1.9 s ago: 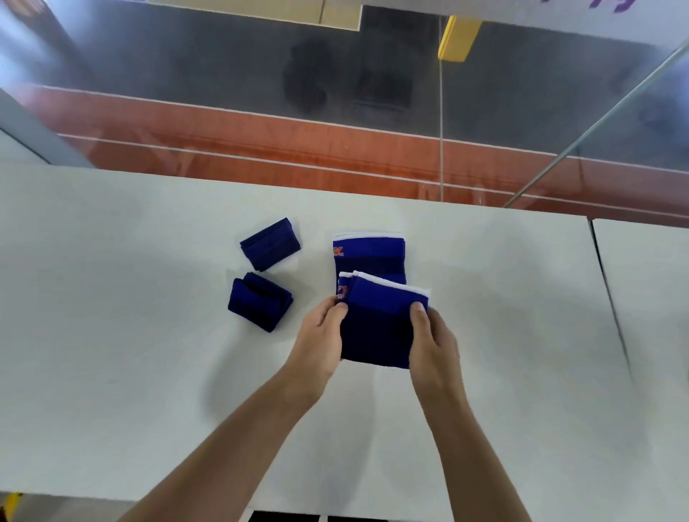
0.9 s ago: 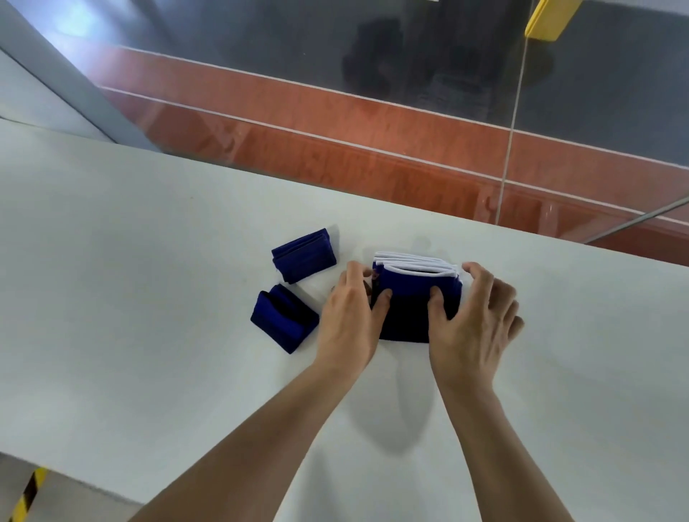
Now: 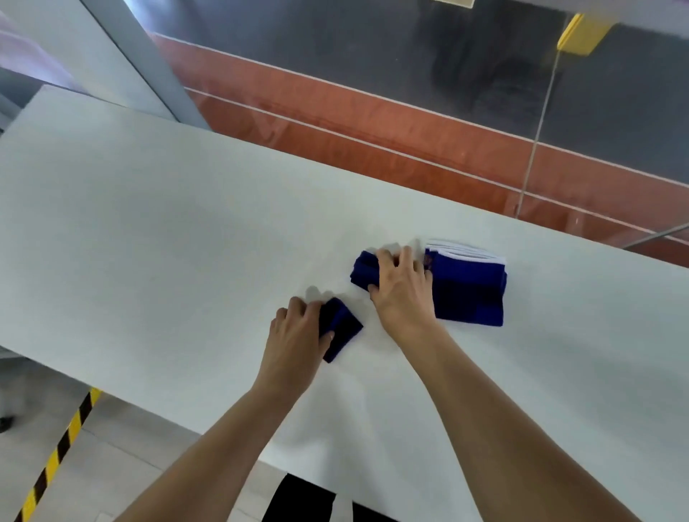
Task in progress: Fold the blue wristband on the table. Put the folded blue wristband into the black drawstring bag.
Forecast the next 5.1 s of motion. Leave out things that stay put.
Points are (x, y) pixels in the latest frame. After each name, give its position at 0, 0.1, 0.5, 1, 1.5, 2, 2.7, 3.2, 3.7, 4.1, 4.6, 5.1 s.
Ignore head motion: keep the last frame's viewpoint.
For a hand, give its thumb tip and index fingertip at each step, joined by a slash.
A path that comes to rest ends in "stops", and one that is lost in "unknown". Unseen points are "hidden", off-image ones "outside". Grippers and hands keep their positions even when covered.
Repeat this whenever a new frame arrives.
small folded blue wristband: (337, 327) (335, 335) (356, 347) outside outside outside outside outside outside stops
small folded blue wristband: (369, 271) (370, 281) (418, 339) outside hidden outside outside hidden hidden hidden outside outside
left hand: (326, 333)/(322, 309) (328, 341)/(319, 321) (363, 353)/(346, 327) outside unknown
right hand: (375, 281)/(382, 253) (377, 295)/(382, 268) (412, 351)/(440, 319) outside unknown

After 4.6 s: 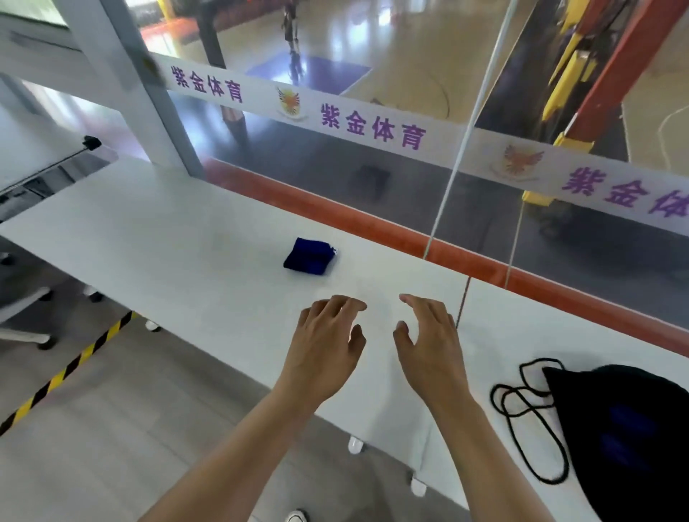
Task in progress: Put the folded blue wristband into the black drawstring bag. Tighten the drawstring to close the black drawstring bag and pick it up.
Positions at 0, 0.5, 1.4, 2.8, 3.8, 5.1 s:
blue wristband with white trim: (309, 256) (309, 256) (309, 260) (490, 425) (687, 492) outside
black drawstring bag: (630, 443) (630, 443) (630, 443) (630, 443) (630, 451) (630, 461)
left hand: (354, 327)/(363, 305) (253, 276)/(261, 262) (285, 257)/(289, 248) (466, 403)/(469, 380) (615, 444)/(640, 418) (613, 420)/(627, 400)
right hand: (402, 323)/(404, 294) (299, 278)/(305, 256) (312, 253)/(324, 252) (534, 432)/(539, 417) outside outside

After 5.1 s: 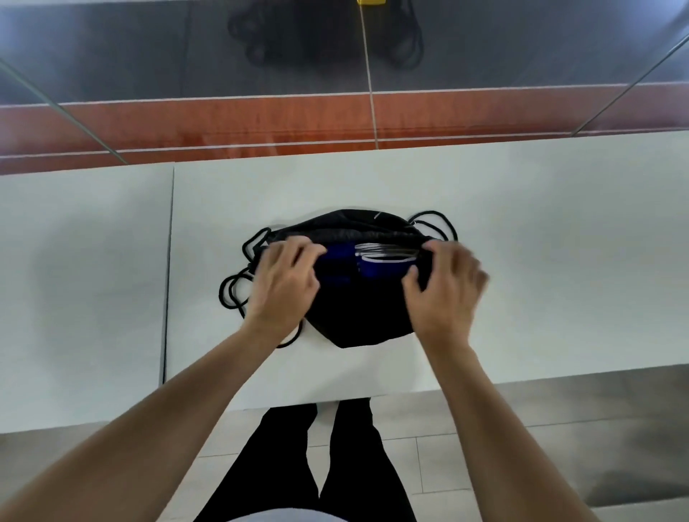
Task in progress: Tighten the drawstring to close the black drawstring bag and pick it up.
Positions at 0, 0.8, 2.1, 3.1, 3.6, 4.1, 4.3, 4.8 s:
black drawstring bag: (355, 284) (349, 315) (346, 303) (325, 274) (333, 273) (332, 282) (317, 273) (315, 295)
left hand: (299, 271)/(305, 244) (206, 254)/(182, 287) (283, 269)/(290, 282) (237, 228)/(222, 205) (311, 252)/(309, 227) (353, 278)/(312, 255) (379, 315)/(311, 266) (301, 272)/(296, 265)
right hand: (417, 274)/(440, 248) (499, 246)/(511, 284) (383, 189)/(414, 234) (347, 266)/(352, 199) (375, 258)/(375, 255) (413, 224)/(393, 197) (372, 247)/(344, 191) (355, 237)/(360, 234)

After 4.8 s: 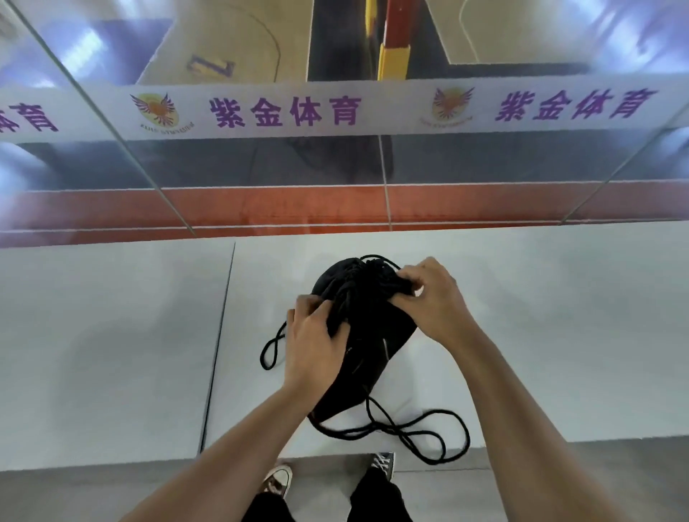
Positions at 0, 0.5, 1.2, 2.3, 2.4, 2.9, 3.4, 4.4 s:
black drawstring bag: (358, 332) (351, 405) hidden hidden hidden hidden hidden hidden
left hand: (344, 319)/(340, 313) (338, 321)/(338, 331) unknown
right hand: (387, 292)/(391, 290) (419, 386)/(434, 408) unknown

